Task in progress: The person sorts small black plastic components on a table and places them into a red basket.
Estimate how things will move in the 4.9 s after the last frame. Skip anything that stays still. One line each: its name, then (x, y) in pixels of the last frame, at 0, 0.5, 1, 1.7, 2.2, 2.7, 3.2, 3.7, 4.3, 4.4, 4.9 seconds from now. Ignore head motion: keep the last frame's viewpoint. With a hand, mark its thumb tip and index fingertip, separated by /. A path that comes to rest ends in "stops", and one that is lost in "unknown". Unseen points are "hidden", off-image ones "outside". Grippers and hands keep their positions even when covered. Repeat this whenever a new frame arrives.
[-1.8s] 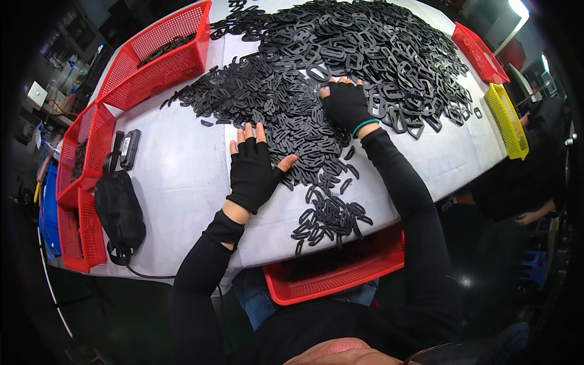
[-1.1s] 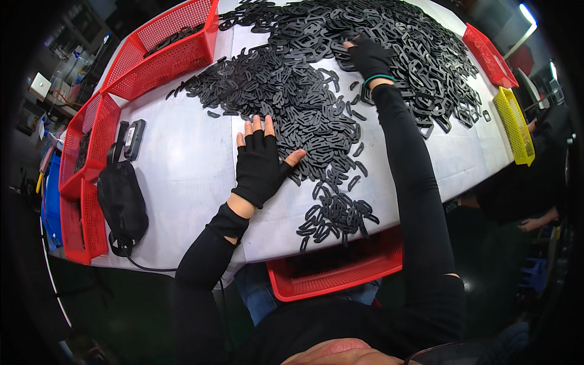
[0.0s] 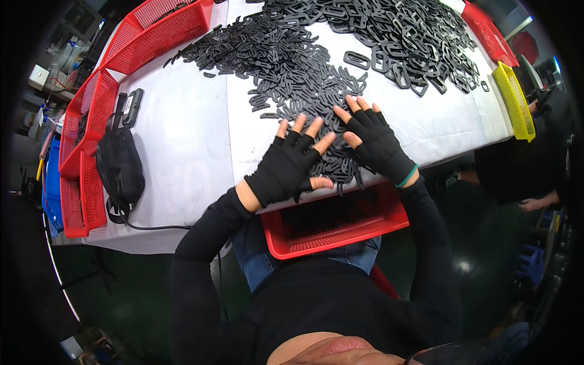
pile of small curved black plastic pieces: (297, 91) (306, 104) (311, 93) (302, 96) (298, 88) (297, 83) (299, 87) (288, 79) (280, 74) (277, 72) (266, 78)
left hand: (328, 186)/(331, 135) (322, 206)/(304, 147) (319, 110)/(296, 68) (317, 212)/(313, 153) (288, 80)/(266, 45) (309, 136)/(305, 93) (317, 195)/(306, 134) (325, 154)/(315, 101) (182, 61)/(181, 53) (182, 62)/(180, 56) (171, 60)/(168, 60)
right hand: (344, 136)/(338, 109) (349, 150)/(349, 120) (353, 118)/(368, 88) (353, 168)/(351, 147) (325, 101)/(328, 74) (332, 126)/(325, 97) (352, 175)/(350, 155) (329, 122)/(324, 97) (304, 52)/(314, 32) (291, 44)/(300, 28) (232, 55)/(231, 45)

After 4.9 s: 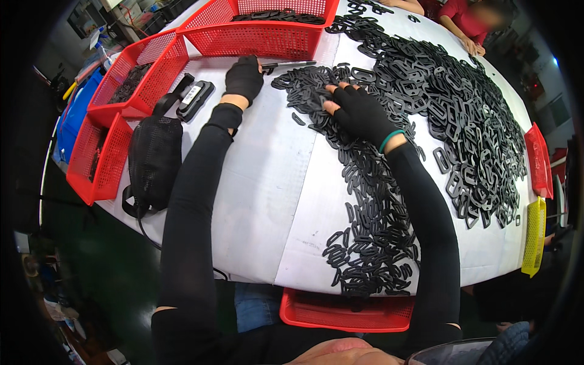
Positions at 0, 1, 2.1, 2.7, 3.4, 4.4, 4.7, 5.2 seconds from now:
pile of small curved black plastic pieces: (351, 151) (358, 156) (355, 154) (348, 171) (346, 182) (355, 182) (350, 182) (370, 202)
black marker pen: (288, 64) (256, 65) stops
left hand: (256, 66)/(252, 63) (321, 119)/(317, 96) (317, 121)/(314, 99) (322, 121)/(318, 92) (371, 78)/(369, 71) (386, 53)/(385, 41) (380, 126)/(383, 107) (365, 147)/(373, 132)
right hand: (327, 105)/(328, 91) (372, 81)/(373, 72) (374, 87)/(382, 85) (366, 148)/(365, 128) (386, 160)/(384, 143) (446, 99)/(461, 96) (382, 160)/(391, 133) (412, 226)/(422, 203)

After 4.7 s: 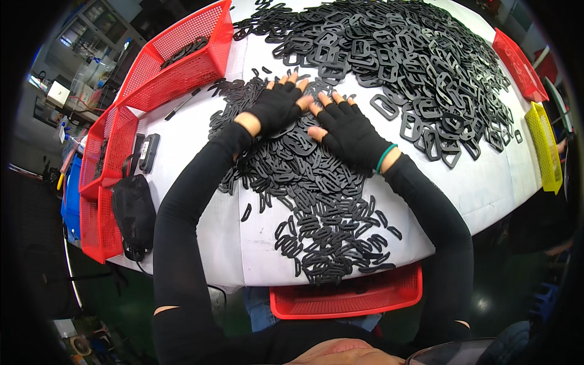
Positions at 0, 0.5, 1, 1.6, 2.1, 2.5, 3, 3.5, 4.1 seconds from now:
pile of small curved black plastic pieces: (301, 169) (311, 183) (281, 164) (306, 177) (313, 199) (309, 191) (294, 176) (294, 175) (290, 174)
black oval plastic buckle: (277, 128) (277, 128) (307, 148) hidden hidden hidden hidden hidden hidden
black oval plastic buckle: (297, 144) (297, 144) (287, 198) (294, 199) (313, 149) hidden hidden hidden hidden
left hand: (306, 104)/(305, 84) (272, 135)/(279, 117) (277, 225)/(277, 201) (282, 223)/(296, 198) (309, 178)/(310, 149) (358, 141)/(344, 108) (352, 295)/(358, 257) (344, 280)/(345, 239) (320, 281)/(323, 240)
right hand: (314, 136)/(315, 105) (368, 190)/(369, 162) (310, 166)/(322, 154) (368, 183)/(368, 155) (358, 285)/(362, 268) (379, 236)/(386, 218) (351, 249)/(350, 223) (354, 225)/(353, 198) (359, 276)/(362, 273)

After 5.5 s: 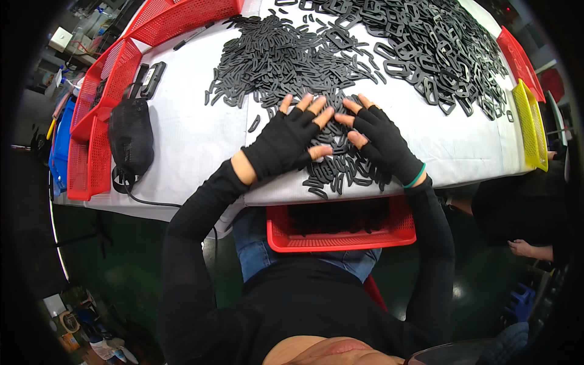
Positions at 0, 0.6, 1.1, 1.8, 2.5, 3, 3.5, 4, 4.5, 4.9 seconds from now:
pile of small curved black plastic pieces: (297, 82) (299, 82) (283, 75) (290, 72) (299, 83) (293, 75) (290, 73) (288, 76) (290, 79) (292, 90)
left hand: (324, 149)/(329, 110) (294, 117)/(280, 75) (327, 157)/(334, 133) (328, 157)/(341, 119) (318, 154)/(308, 100) (323, 187)/(319, 126) (312, 131)/(307, 86) (307, 188)/(297, 130) (290, 108)/(266, 68) (262, 106)/(226, 79)
right hand: (351, 136)/(342, 117) (357, 136)/(365, 106) (344, 125)/(333, 104) (341, 45)/(354, 43) (358, 141)/(353, 110) (367, 178)/(372, 155) (334, 128)/(328, 97) (354, 178)/(353, 160) (328, 135)/(319, 110) (357, 141)/(353, 120)

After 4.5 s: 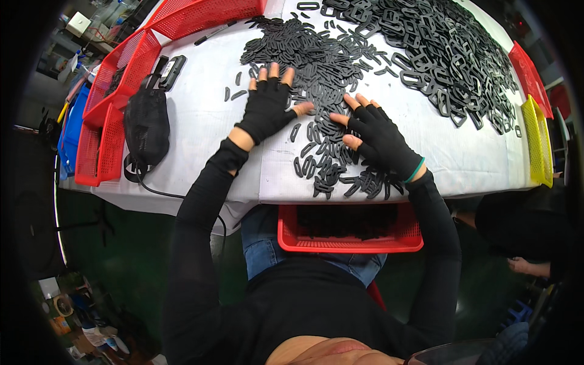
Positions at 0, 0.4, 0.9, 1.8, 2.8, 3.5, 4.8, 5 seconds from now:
pile of small curved black plastic pieces: (310, 82) (312, 94) (309, 70) (311, 76) (307, 74) (306, 82) (311, 83) (307, 86)
left hand: (308, 111)/(287, 70) (281, 107)/(247, 77) (342, 218)/(334, 154) (307, 31)/(307, 19) (282, 32)/(284, 25) (282, 31)/(282, 20) (281, 33)/(272, 22) (280, 26)/(265, 22)
right hand: (345, 139)/(337, 115) (372, 147)/(370, 126) (350, 197)/(348, 161) (336, 61)/(349, 43) (333, 74)/(343, 49) (327, 52)/(342, 30) (351, 77)/(362, 54) (346, 76)/(355, 57)

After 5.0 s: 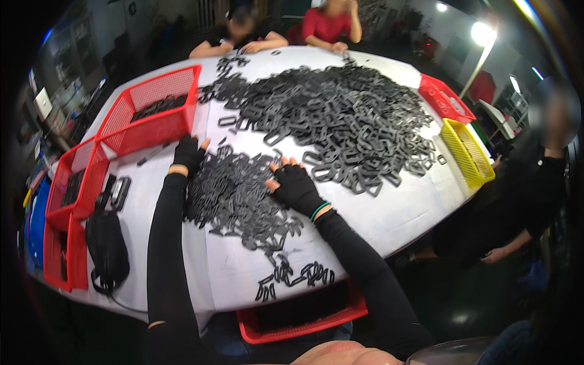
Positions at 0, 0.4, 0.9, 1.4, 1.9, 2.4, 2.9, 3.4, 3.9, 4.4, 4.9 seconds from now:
left hand: (208, 143)/(195, 138) (199, 151)/(193, 143) (224, 158)/(224, 146) (286, 256)/(276, 218) (309, 315)/(306, 274) (291, 290)/(288, 267) (243, 244)/(221, 209) (265, 272)/(247, 231) (273, 267)/(269, 241) (283, 279)/(282, 243) (293, 317)/(294, 278)
right hand: (267, 185)/(273, 164) (271, 186)/(271, 167) (278, 184)/(274, 169) (291, 232)/(281, 213) (312, 268)/(312, 248) (282, 260)/(274, 242) (298, 257)/(291, 243) (297, 273)/(292, 268) (287, 249)/(282, 233) (291, 232)/(281, 218) (292, 269)/(288, 242)

